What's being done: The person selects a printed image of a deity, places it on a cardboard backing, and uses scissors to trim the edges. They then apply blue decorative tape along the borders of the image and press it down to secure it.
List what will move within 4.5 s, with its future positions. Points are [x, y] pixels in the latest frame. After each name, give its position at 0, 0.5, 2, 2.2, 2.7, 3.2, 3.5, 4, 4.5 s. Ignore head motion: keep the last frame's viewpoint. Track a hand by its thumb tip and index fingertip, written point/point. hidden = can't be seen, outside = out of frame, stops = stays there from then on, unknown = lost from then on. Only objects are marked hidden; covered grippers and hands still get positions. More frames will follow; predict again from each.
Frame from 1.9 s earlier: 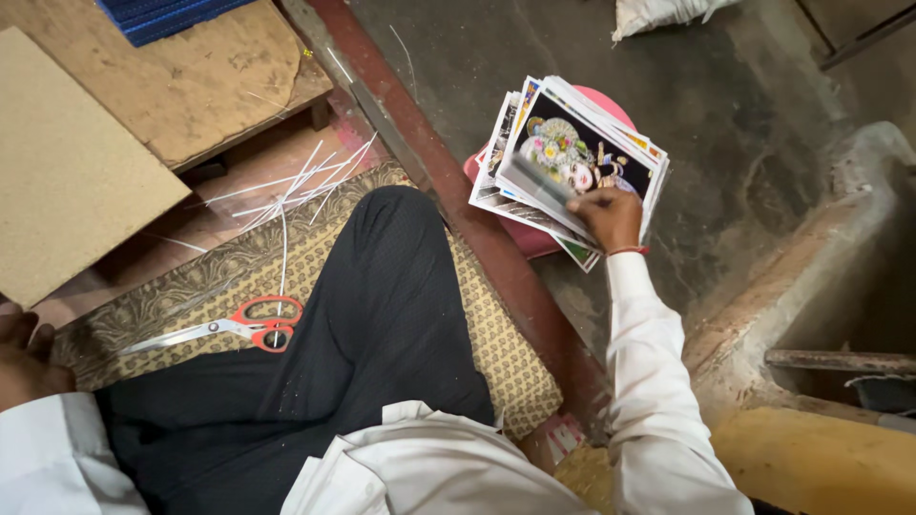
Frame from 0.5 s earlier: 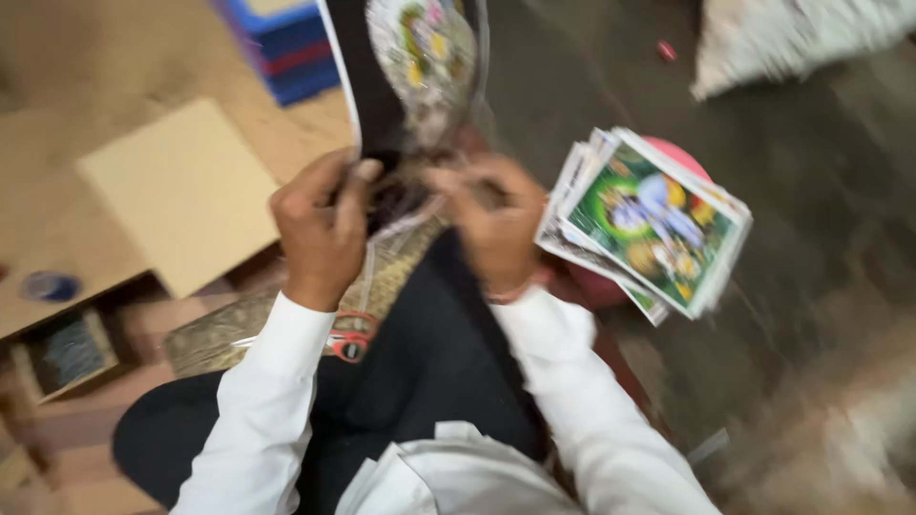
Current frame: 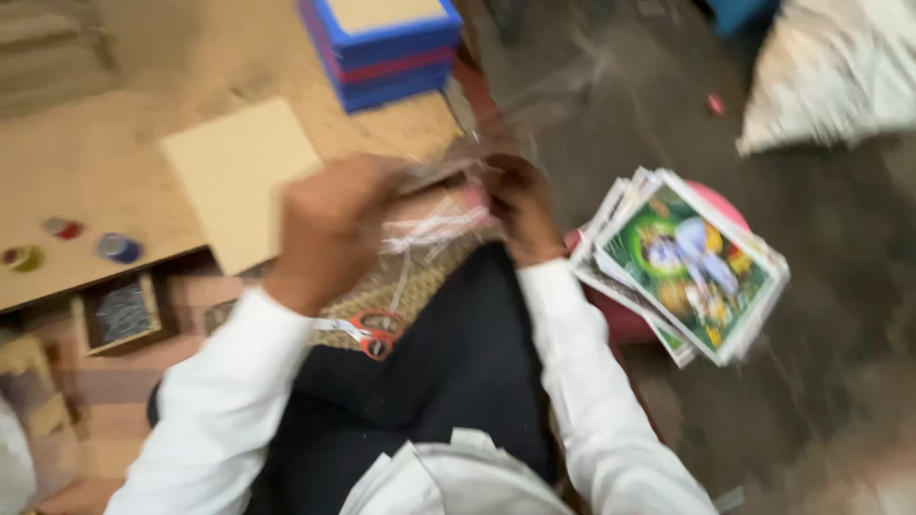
black print of Krishna with flute: [451, 164] [274, 195] [253, 170] [253, 170] [247, 178] [254, 183] [252, 178] [243, 180] [241, 192]
orange-handled scissors: [355, 330] [355, 330] [355, 330] [355, 330] [355, 330] [349, 321] [350, 320] [359, 299] [374, 268]
left hand: [393, 186]/[400, 167] [226, 251]/[203, 247] [245, 264]/[228, 229] [244, 263]/[224, 227] [230, 267]/[188, 230] [239, 256]/[217, 259] [223, 255]/[208, 255] [183, 264]/[202, 267] [317, 235]/[325, 235]
right hand: [490, 180]/[487, 161] [358, 233]/[357, 223] [346, 223]/[343, 195] [345, 221]/[343, 193] [339, 230]/[340, 201] [371, 303]/[374, 296] [377, 330]/[375, 311] [370, 305]/[374, 311] [392, 269]/[379, 281]

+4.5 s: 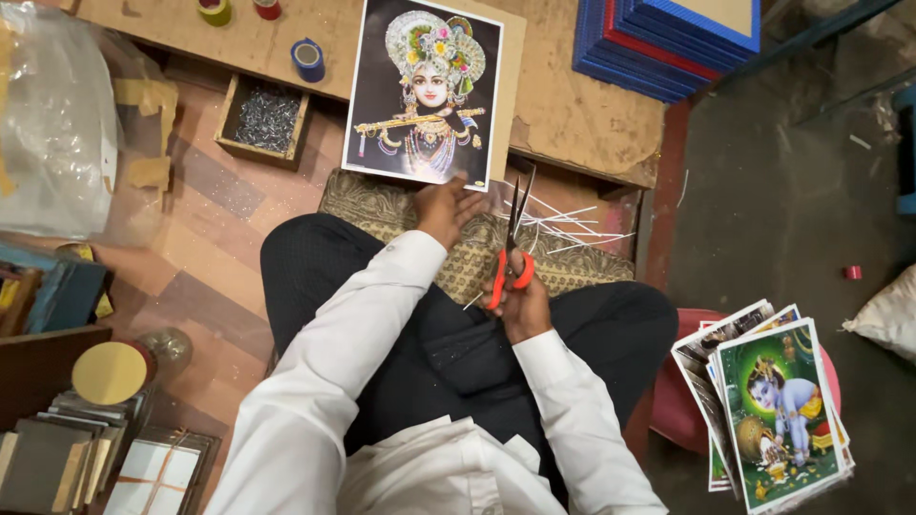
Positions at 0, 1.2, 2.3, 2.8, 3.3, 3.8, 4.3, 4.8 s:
black print of Krishna with flute: [425, 90] [454, 120] [451, 120] [452, 121] [454, 124] [465, 132] [471, 141] [474, 143]
orange-handled scissors: [511, 246] [500, 257] [499, 255] [499, 254] [499, 262] [508, 245] [516, 244] [515, 255]
left hand: [463, 174]/[465, 177] [483, 193]/[482, 188] [482, 190]/[483, 187] [483, 191]/[484, 189] [486, 194]/[487, 191] [490, 201]/[488, 194] [495, 215]/[496, 209] [496, 217]/[496, 211]
right hand: [522, 256]/[497, 256] [499, 266]/[486, 262] [498, 262]/[485, 268] [494, 263]/[483, 266] [489, 272]/[486, 263] [514, 255]/[495, 260] [518, 244]/[502, 247] [511, 247]/[501, 252]

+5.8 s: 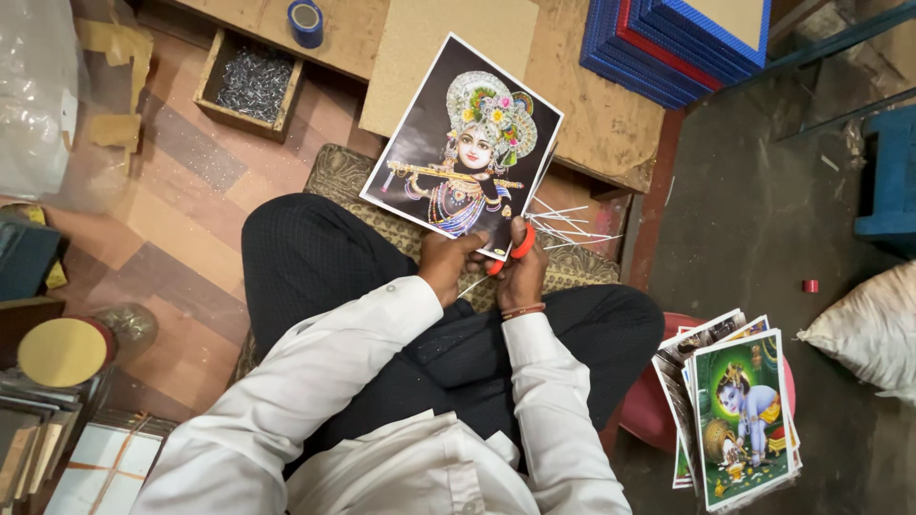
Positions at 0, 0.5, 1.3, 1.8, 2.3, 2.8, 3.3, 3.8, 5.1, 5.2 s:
black print of Krishna with flute: [462, 147] [464, 149] [462, 161] [459, 164] [444, 127] [441, 71] [453, 78] [438, 79] [440, 109] [440, 109]
orange-handled scissors: [521, 236] [520, 240] [530, 231] [536, 214] [536, 214] [481, 246] [519, 245] [527, 236] [497, 254] [497, 254]
left hand: [483, 236]/[481, 233] [483, 236]/[479, 235] [480, 250]/[475, 247] [477, 251]/[472, 254] [471, 213]/[465, 219] [460, 159]/[460, 156] [376, 104]/[365, 76] [465, 150]/[461, 163] [497, 188]/[492, 186] [497, 189]/[493, 186]
right hand: [522, 221]/[504, 227] [519, 222]/[506, 229] [532, 212]/[520, 224] [538, 194]/[523, 203] [524, 211]/[521, 217] [473, 271]/[490, 254] [511, 240]/[509, 244] [522, 238]/[514, 241] [497, 256]/[481, 252] [497, 256]/[481, 252]

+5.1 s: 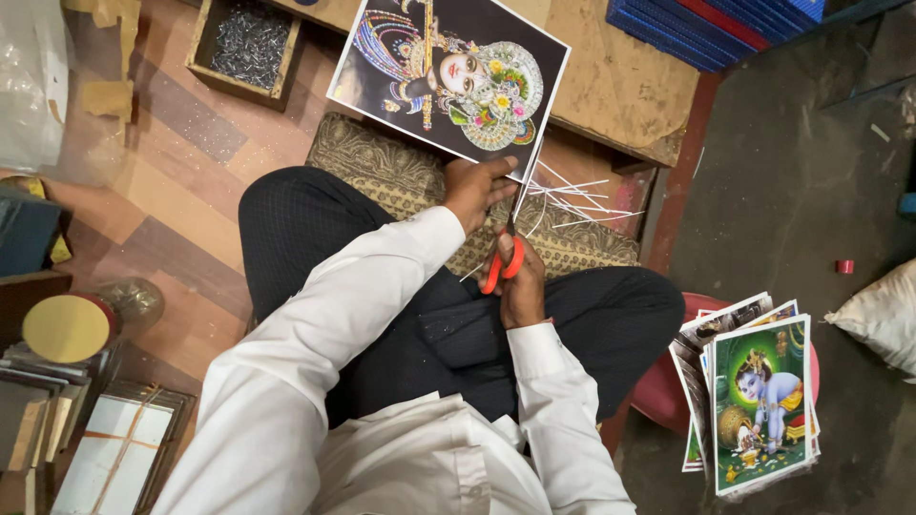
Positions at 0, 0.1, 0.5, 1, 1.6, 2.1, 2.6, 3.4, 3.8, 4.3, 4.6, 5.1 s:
black print of Krishna with flute: [451, 74] [451, 74] [451, 75] [452, 74] [462, 80] [466, 86] [464, 87] [464, 97] [462, 108] [462, 103] [460, 120] [445, 69]
orange-handled scissors: [510, 233] [510, 233] [512, 232] [512, 235] [519, 218] [524, 225] [520, 230] [532, 217] [538, 211] [540, 209] [542, 211] [523, 225]
left hand: [511, 162]/[507, 159] [512, 162]/[507, 159] [512, 164]/[511, 162] [516, 163]/[513, 163] [522, 170]/[519, 174] [522, 179]/[521, 178] [521, 180]/[517, 178] [519, 189]/[515, 189] [516, 201]/[513, 195] [517, 200]/[512, 191] [511, 217]/[505, 203] [525, 162]/[522, 172]
right hand: [509, 235]/[492, 230] [509, 235]/[493, 230] [508, 237]/[495, 229] [502, 239]/[498, 232] [529, 227]/[504, 223] [526, 222]/[508, 220] [519, 221]/[506, 226] [534, 203]/[521, 219] [549, 189]/[529, 200] [547, 189]/[533, 203] [551, 186]/[539, 203] [516, 220]/[532, 222]

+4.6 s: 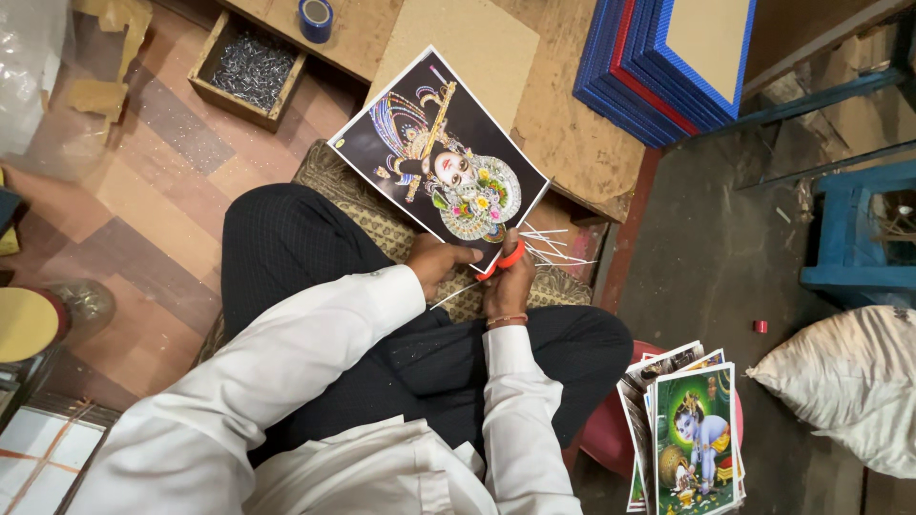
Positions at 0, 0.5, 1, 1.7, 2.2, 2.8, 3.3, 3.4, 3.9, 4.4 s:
black print of Krishna with flute: [439, 163] [429, 117] [439, 118] [440, 76] [450, 80] [449, 78] [455, 78] [456, 81] stops
orange-handled scissors: [508, 252] [489, 263] [469, 258] stops
left hand: [478, 255]/[473, 243] [494, 207]/[490, 216] [356, 93]/[332, 71] [428, 159]/[427, 153] [366, 133]/[379, 100] [372, 142]/[374, 110] [381, 147]/[380, 117] [385, 150]/[383, 125] [389, 156]/[385, 138] [396, 158]/[392, 138]
right hand: [517, 231]/[505, 245] [482, 260]/[496, 262] [463, 270]/[472, 263] [467, 202]/[490, 169] [471, 189]/[483, 165] [470, 188]/[486, 165] [475, 185]/[491, 168] [482, 187]/[498, 170] [486, 188]/[499, 173] [498, 186]/[511, 171]

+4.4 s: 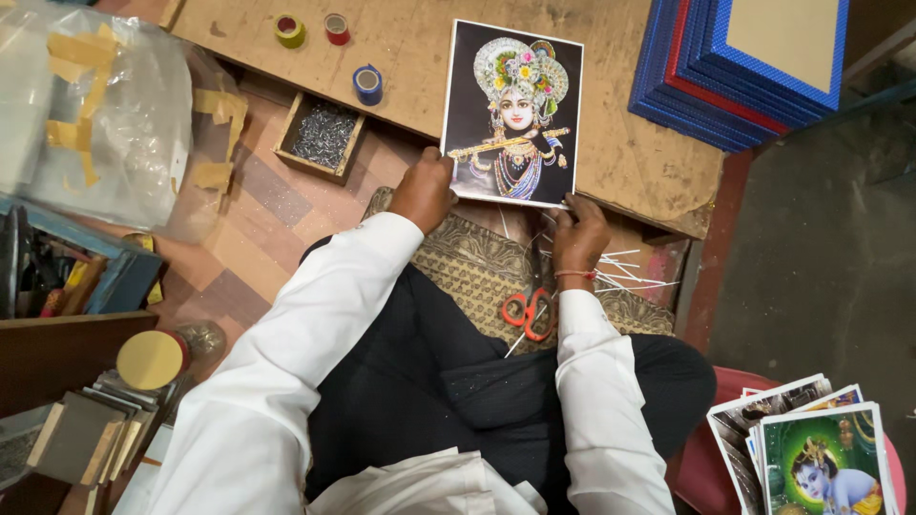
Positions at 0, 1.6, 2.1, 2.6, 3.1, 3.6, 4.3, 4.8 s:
clear plastic sheet: hidden hidden hidden hidden hidden [141, 135] [188, 186] [450, 200]
left hand: [451, 196]/[446, 178] [82, 107]/[46, 94] [57, 103]/[25, 94] [96, 96]/[67, 87] [100, 125]/[61, 109] [138, 142]/[137, 143] outside outside

